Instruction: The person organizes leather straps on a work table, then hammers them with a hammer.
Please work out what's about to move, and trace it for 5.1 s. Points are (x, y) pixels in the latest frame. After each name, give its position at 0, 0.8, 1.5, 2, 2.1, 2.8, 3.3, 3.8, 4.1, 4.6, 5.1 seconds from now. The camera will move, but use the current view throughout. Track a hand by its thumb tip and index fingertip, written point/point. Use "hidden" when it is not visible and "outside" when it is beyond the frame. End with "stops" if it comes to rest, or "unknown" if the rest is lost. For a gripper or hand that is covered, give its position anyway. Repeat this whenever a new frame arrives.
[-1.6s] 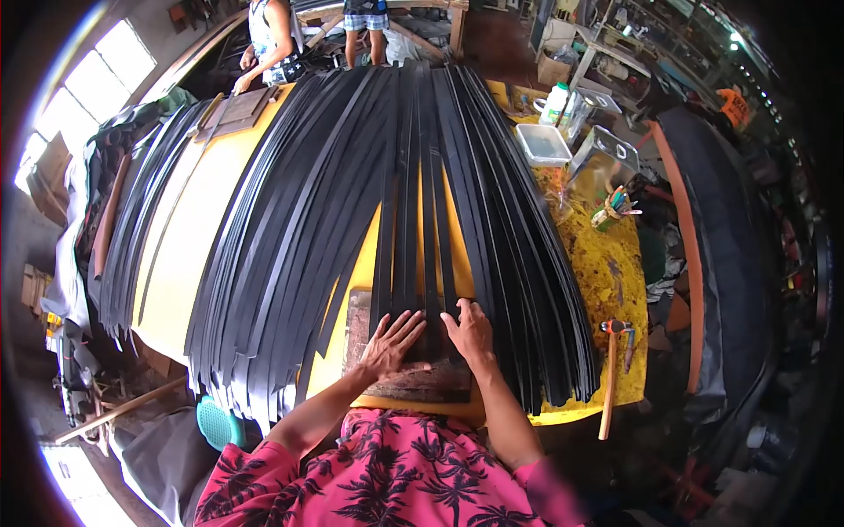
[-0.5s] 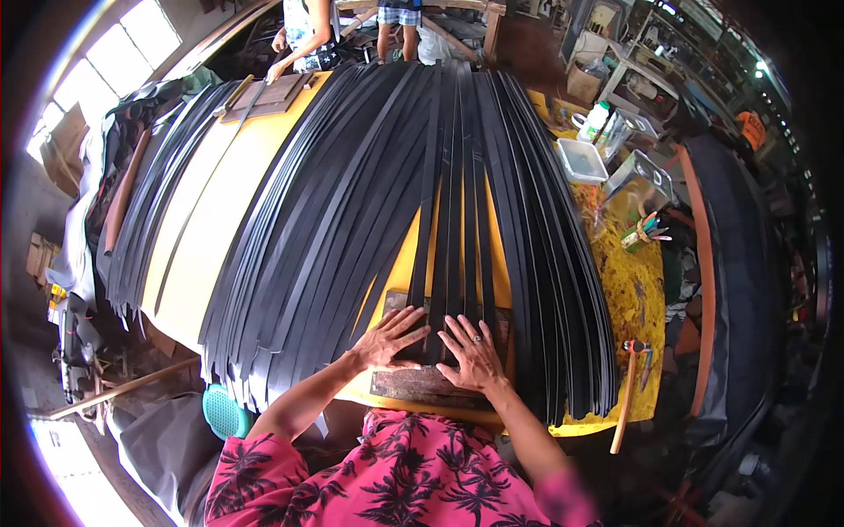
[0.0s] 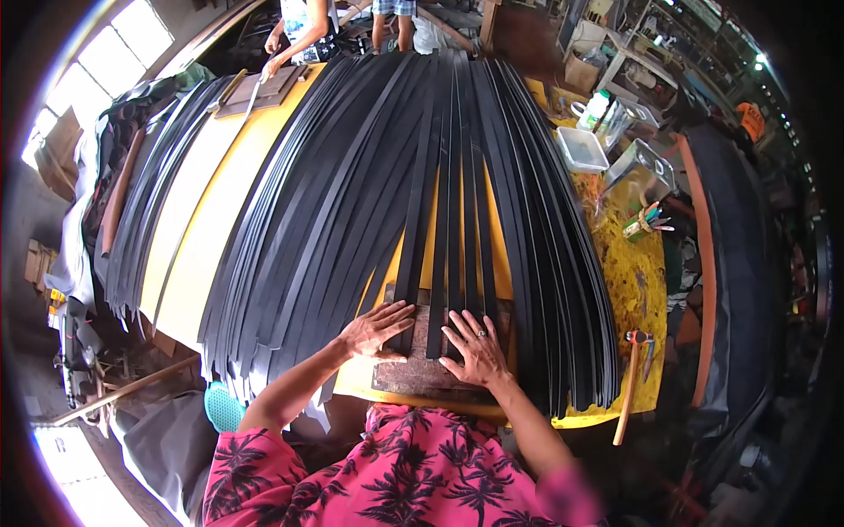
hammer with orange head and wooden handle: (632, 375) (632, 375) (632, 375) (632, 375) (632, 375) (632, 375) (631, 364) (656, 366) (516, 402) (443, 403) (441, 406)
short metal strap-end punch: hidden hidden hidden hidden hidden (647, 368) (547, 395) (412, 399) (387, 347) (394, 331) (394, 333)
left hand: (405, 362)/(412, 322) (427, 375)/(432, 326) (455, 362)/(468, 329) (425, 365)/(399, 333) (455, 378)/(440, 352) (633, 389)/(637, 359) (559, 397)/(556, 396) (403, 393)/(408, 383) (390, 349)/(391, 341) (401, 342)/(402, 330) (401, 344)/(401, 334)
right hand: (444, 360)/(447, 328) (471, 372)/(487, 330) (473, 364)/(488, 321) (625, 381)/(631, 376) (631, 379)/(636, 374) (653, 373)/(653, 359) (626, 370)/(638, 365) (644, 364)/(642, 375) (509, 409)/(514, 417) (429, 410)/(444, 420) (428, 411)/(444, 421)

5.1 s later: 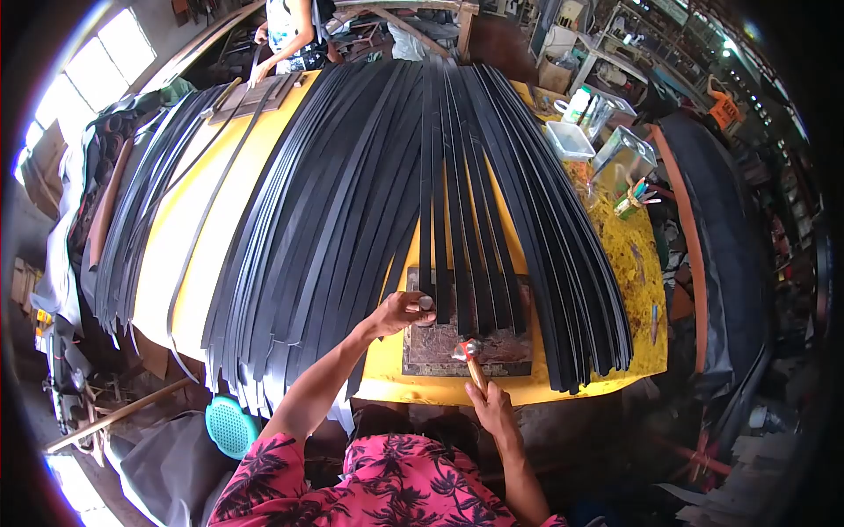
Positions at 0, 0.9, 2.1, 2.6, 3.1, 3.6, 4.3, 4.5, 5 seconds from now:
hammer with orange head and wooden handle: (479, 379) (592, 416) (491, 371) (489, 372) (482, 375) (482, 374) (480, 375) (465, 365) (500, 395)
short metal strap-end punch: (426, 310) (414, 325) (429, 335) (412, 283) (425, 317) (427, 318) (424, 327) (425, 332) (416, 334)
left hand: (435, 318)/(432, 312) (429, 337)/(429, 319) (439, 346)/(419, 335) (432, 291)/(411, 289) (435, 322)/(431, 318) (434, 327)/(432, 320) (422, 340)/(428, 324) (421, 345)/(428, 327) (425, 347)/(428, 324)
right hand: (469, 385)/(483, 396) (507, 414)/(512, 371) (481, 372)/(489, 383) (480, 376)/(490, 389) (473, 379)/(483, 389) (473, 378)/(485, 389) (471, 379)/(482, 385) (454, 375)/(465, 377) (462, 396)/(464, 385)

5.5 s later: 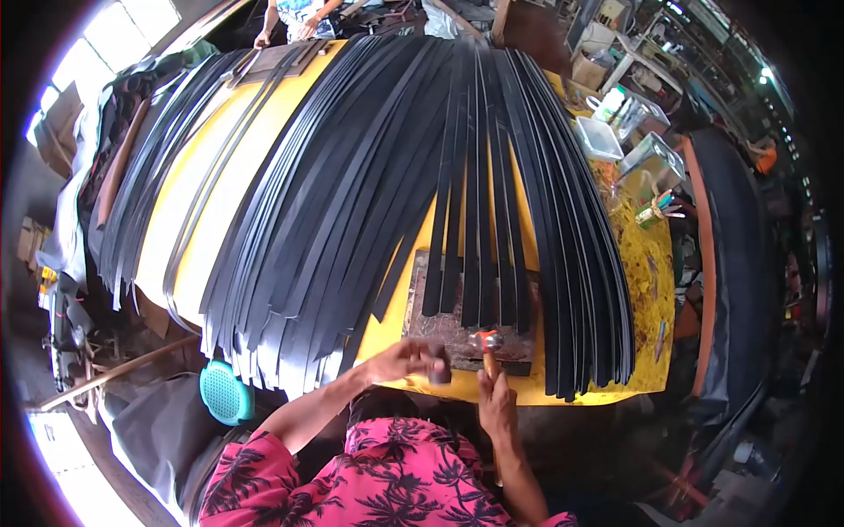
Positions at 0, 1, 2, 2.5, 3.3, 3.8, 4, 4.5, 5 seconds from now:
hammer with orange head and wooden handle: (492, 369) (486, 374) (483, 362) (492, 361) (507, 379) (506, 379) (508, 378) (507, 379) (534, 372)
short metal strap-end punch: (439, 365) (449, 293) (438, 313) (444, 309) (472, 305) (474, 308) (472, 308) (471, 307) (461, 326)
left hand: (443, 366)/(439, 367) (456, 306)/(454, 299) (448, 325)/(451, 302) (453, 324)/(452, 311) (479, 317)/(475, 310) (479, 320)/(476, 311) (479, 322)/(475, 309) (477, 319)/(476, 313) (473, 337)/(477, 315)
right hand: (481, 374)/(491, 379) (477, 376)/(486, 379) (472, 372)/(483, 378) (477, 367)/(489, 375) (499, 382)/(506, 388) (498, 381)/(506, 389) (499, 381)/(508, 392) (499, 381)/(507, 391) (525, 385)/(531, 382)

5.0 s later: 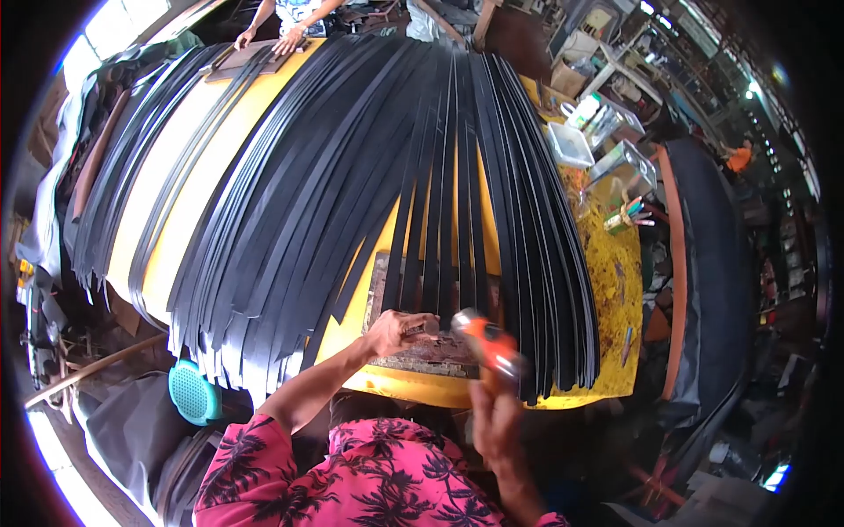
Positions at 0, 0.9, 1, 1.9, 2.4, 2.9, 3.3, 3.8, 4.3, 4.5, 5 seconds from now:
hammer with orange head and wooden handle: (489, 377) (480, 381) (479, 384) (480, 384) (587, 409) (497, 386) (504, 385) (506, 386) (507, 385) (556, 373) (516, 367)
short metal strap-end punch: (419, 329) (437, 333) (448, 312) (449, 311) (434, 327) (451, 335) (472, 310) (470, 309) (471, 317) (468, 326) (470, 325)
left hand: (431, 340)/(435, 318) (444, 347)/(445, 339) (451, 325)/(450, 317) (452, 325)/(453, 317) (448, 341)/(449, 320) (458, 347)/(454, 336) (480, 320)/(474, 313) (478, 323)/(474, 313) (474, 333)/(475, 318) (468, 338)/(475, 320) (474, 344)/(474, 326)
right hand: (479, 390)/(486, 387) (470, 385)/(479, 393) (470, 386)/(478, 391) (472, 387)/(480, 392) (548, 416)/(539, 409) (484, 390)/(488, 393) (497, 390)/(502, 397) (498, 390)/(503, 398) (500, 388)/(504, 396) (543, 383)/(545, 379) (507, 375)/(510, 378)

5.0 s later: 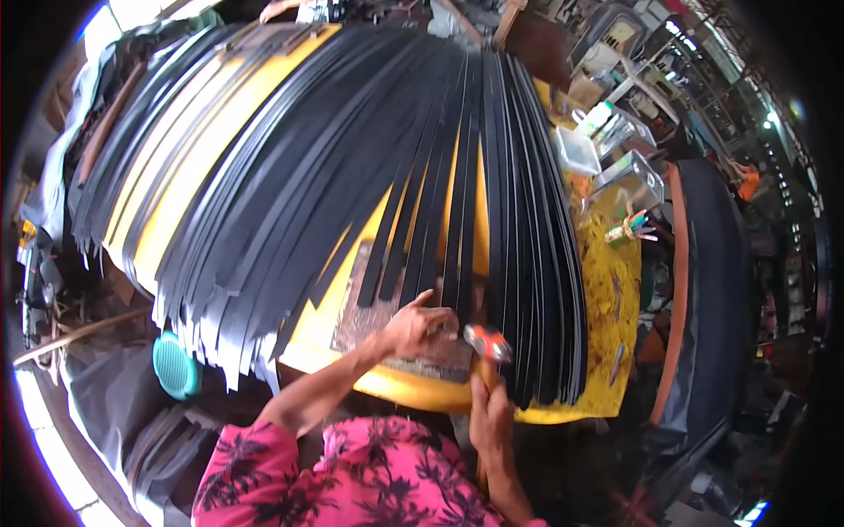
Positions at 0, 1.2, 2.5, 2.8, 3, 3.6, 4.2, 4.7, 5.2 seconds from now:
hammer with orange head and wooden handle: (489, 374) (478, 397) (531, 384) (523, 391) (506, 392) (592, 419) (622, 341) (616, 341) (609, 355)
short metal strap-end punch: (447, 324) (466, 320) (457, 336) (458, 335) (460, 329) (541, 384) (597, 324) (606, 329) (603, 330)
left hand: (449, 344)/(452, 326) (474, 333)/(467, 321) (467, 350)/(469, 326) (463, 350)/(470, 326) (468, 355)/(472, 335) (551, 402)/(540, 388) (607, 329)/(593, 324) (613, 331)/(603, 323) (369, 257)/(359, 248)
right hand: (478, 382)/(482, 385) (471, 401)/(477, 408) (522, 398)/(524, 394) (511, 405)/(518, 401) (495, 398)/(499, 404) (589, 417)/(595, 421) (616, 350)/(624, 345) (604, 352)/(609, 348) (545, 399)/(550, 386)

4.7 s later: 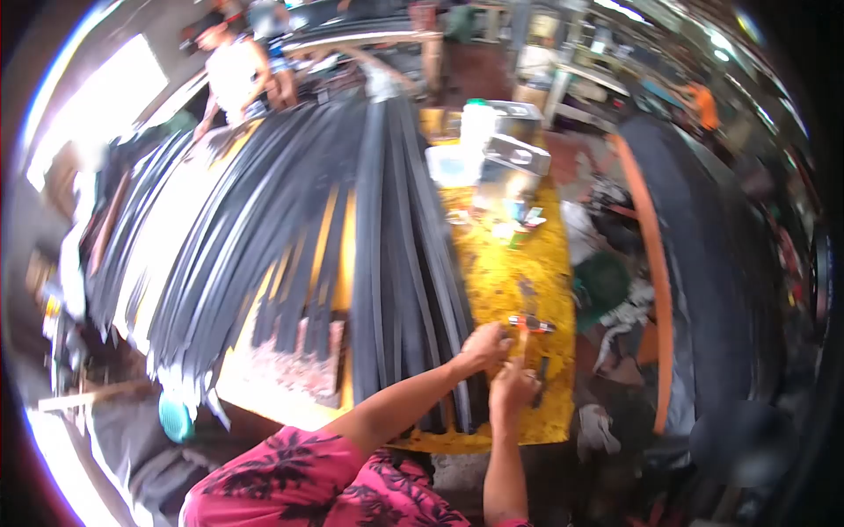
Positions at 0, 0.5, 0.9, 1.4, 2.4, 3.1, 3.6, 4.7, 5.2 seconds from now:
hammer with orange head and wooden handle: (524, 353) (522, 371) stops
bunch of black leather straps: (310, 250) (310, 250) (310, 236) (315, 227) (302, 225) (307, 212) (291, 226) hidden hidden
left hand: (509, 342)/(500, 335) (253, 309)/(247, 304) (280, 303)/(271, 294) (292, 291)/(298, 293) (275, 282)/(286, 281) (291, 285)/(298, 290) (277, 305)/(301, 317) unknown
right hand: (506, 369)/(514, 363) (378, 420)/(390, 408) (319, 305)/(336, 290) (315, 306)/(337, 300) (292, 296)/(304, 282) (292, 298)/(306, 295) (283, 338)/(299, 322) unknown

